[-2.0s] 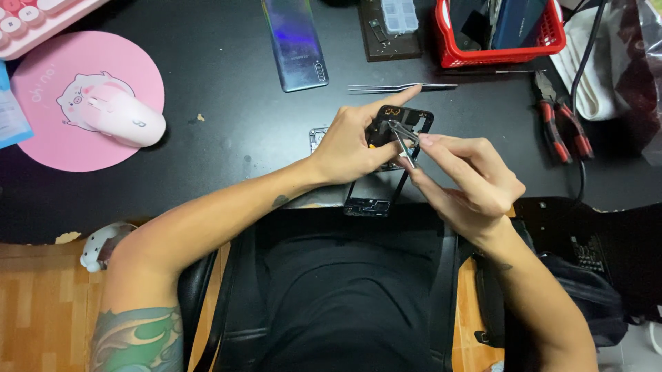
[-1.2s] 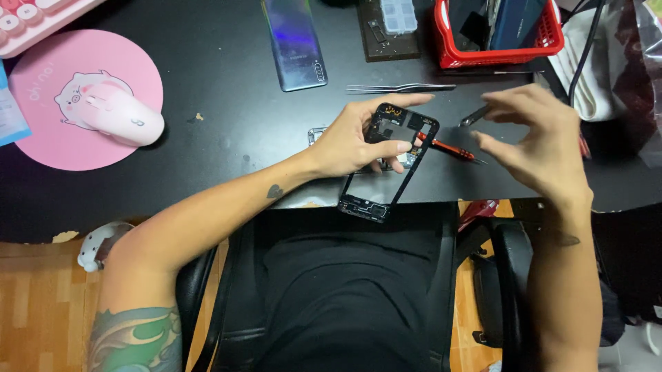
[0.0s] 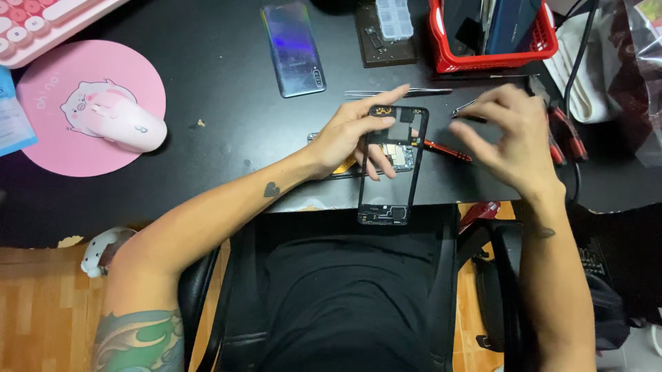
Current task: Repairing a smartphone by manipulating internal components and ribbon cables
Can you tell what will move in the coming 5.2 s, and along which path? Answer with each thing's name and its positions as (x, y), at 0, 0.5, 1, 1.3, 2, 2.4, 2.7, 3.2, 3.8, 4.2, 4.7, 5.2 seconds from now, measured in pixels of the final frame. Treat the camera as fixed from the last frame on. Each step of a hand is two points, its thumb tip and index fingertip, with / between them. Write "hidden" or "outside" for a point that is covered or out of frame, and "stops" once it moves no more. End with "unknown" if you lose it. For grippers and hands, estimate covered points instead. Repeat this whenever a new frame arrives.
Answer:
black phone midframe: (392, 165) (388, 160) (384, 157) (385, 156) (427, 108) (447, 119) (398, 122) (380, 128) (374, 145) (364, 151) stops
red precision screwdriver: (446, 151) (451, 122) (459, 109) (467, 111) stops
left hand: (392, 123)/(408, 85) (384, 112)/(405, 78) (379, 107)/(401, 74) (379, 105)/(401, 72) (394, 140)/(426, 95) (402, 172)/(422, 90) (372, 156)/(413, 88) (355, 161)/(403, 90) (354, 173)/(397, 102) (348, 176)/(391, 110) (348, 178)/(382, 110) (359, 178)/(376, 115)
right hand: (453, 130)/(458, 117) (450, 129)/(455, 121) (462, 104)/(468, 106) (450, 124)/(441, 136) (422, 142)/(417, 155) (411, 133)/(405, 129) (500, 87)/(470, 81) (416, 160)/(437, 81) (409, 177)/(416, 107) (397, 182)/(399, 120) stops

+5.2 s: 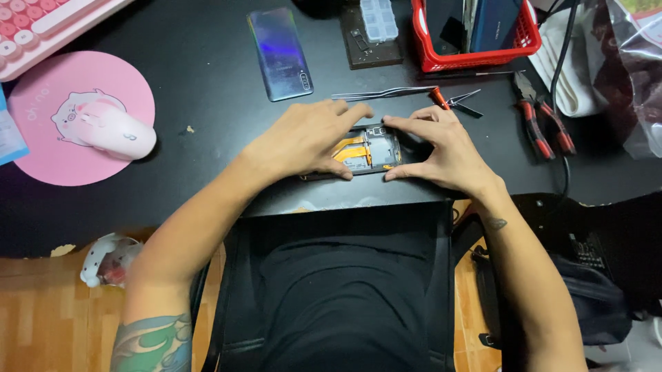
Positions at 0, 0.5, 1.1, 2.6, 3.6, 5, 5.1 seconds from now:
black phone midframe: (351, 152) (355, 155) (369, 147) (377, 156) (366, 156) (368, 149) (368, 150)
opened smartphone with orange ribbon cables: (351, 152) (354, 155) (369, 147) (375, 149) (366, 154) (369, 148) (369, 149)
left hand: (350, 178)/(364, 115) (340, 182)/(358, 132) (376, 156)/(365, 144) (348, 142)/(374, 137) (349, 157)/(389, 155) (317, 137)/(349, 142) (316, 137)/(349, 143)
right hand: (388, 176)/(387, 123) (391, 148)/(389, 143) (393, 152)/(388, 149) (396, 177)/(402, 162) (383, 162)/(384, 156) (406, 172)/(407, 165) (406, 172)/(407, 165)

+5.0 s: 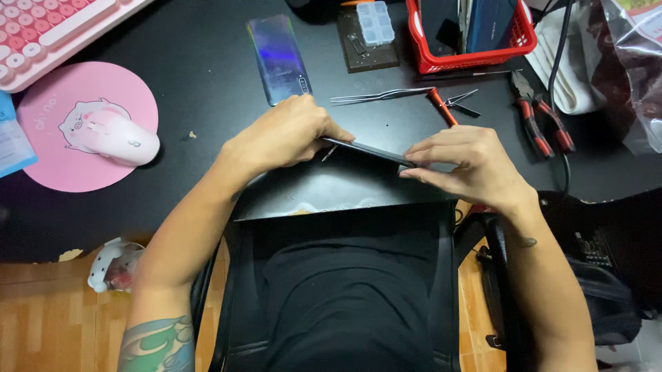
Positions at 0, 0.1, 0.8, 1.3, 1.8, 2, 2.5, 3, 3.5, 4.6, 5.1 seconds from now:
black phone midframe: (367, 152) (367, 152) (383, 189) (378, 191) (364, 183) (365, 191) (351, 192) (351, 183) (339, 180) (353, 142) (358, 140)
opened smartphone with orange ribbon cables: (367, 151) (367, 151) (389, 182) (384, 185) (366, 178) (368, 186) (353, 184) (353, 177) (342, 172) (353, 142) (358, 140)
left hand: (317, 141)/(349, 145) (317, 141)/(349, 146) (360, 156)/(381, 159) (349, 157)/(382, 157) (390, 180)/(396, 173) (390, 182)/(396, 179) (392, 187)/(401, 176) (380, 188)/(395, 174) (338, 178)/(384, 170) (335, 173)/(343, 120) (343, 169)/(349, 119)
right hand: (405, 173)/(405, 167) (404, 173)/(406, 167) (418, 230)/(422, 190) (402, 226)/(408, 196) (404, 190)/(397, 181) (406, 196)/(403, 189) (401, 211)/(403, 187) (388, 225)/(405, 182) (419, 213)/(425, 194) (397, 138)/(415, 158) (444, 125)/(452, 115)

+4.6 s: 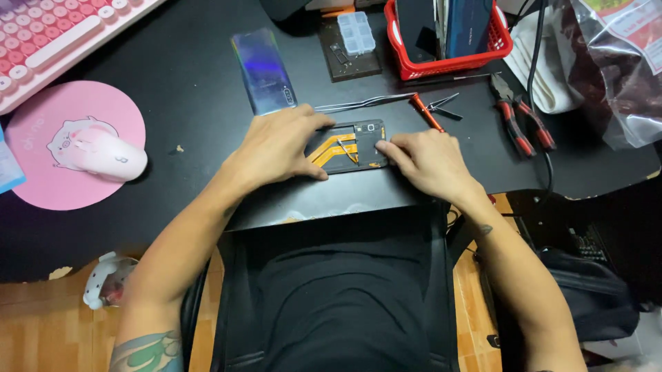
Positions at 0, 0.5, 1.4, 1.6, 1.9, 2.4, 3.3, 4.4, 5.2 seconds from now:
red precision screwdriver: (427, 114) (424, 116) (430, 123) (428, 123) (429, 121) (423, 112) (426, 98) (410, 111) (409, 111)
left hand: (323, 179)/(329, 126) (331, 174)/(335, 125) (340, 52)/(354, 43) (345, 55)/(356, 43) (329, 62)/(355, 47) (356, 115)/(353, 103) (363, 137)/(372, 119) (362, 146)/(366, 116) (360, 143)/(363, 116)
right hand: (383, 142)/(401, 161) (429, 128)/(436, 118) (432, 122)/(424, 103) (432, 121)/(424, 102) (433, 120)/(425, 102) (428, 108)/(424, 78) (431, 97)/(438, 82) (418, 105)/(429, 96) (417, 104)/(428, 95)

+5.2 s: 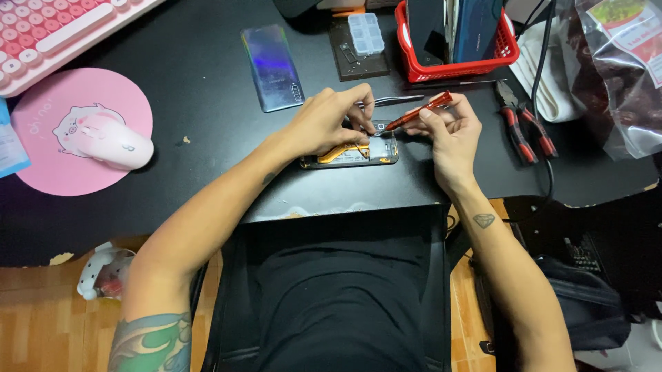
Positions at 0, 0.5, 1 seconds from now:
red precision screwdriver: (416, 114) (419, 112) (430, 110)
left hand: (365, 145)/(369, 118) (372, 145)/(372, 117) (377, 124)/(370, 105)
right hand: (422, 109)/(433, 100) (427, 108)/(437, 100) (438, 106)/(448, 103)

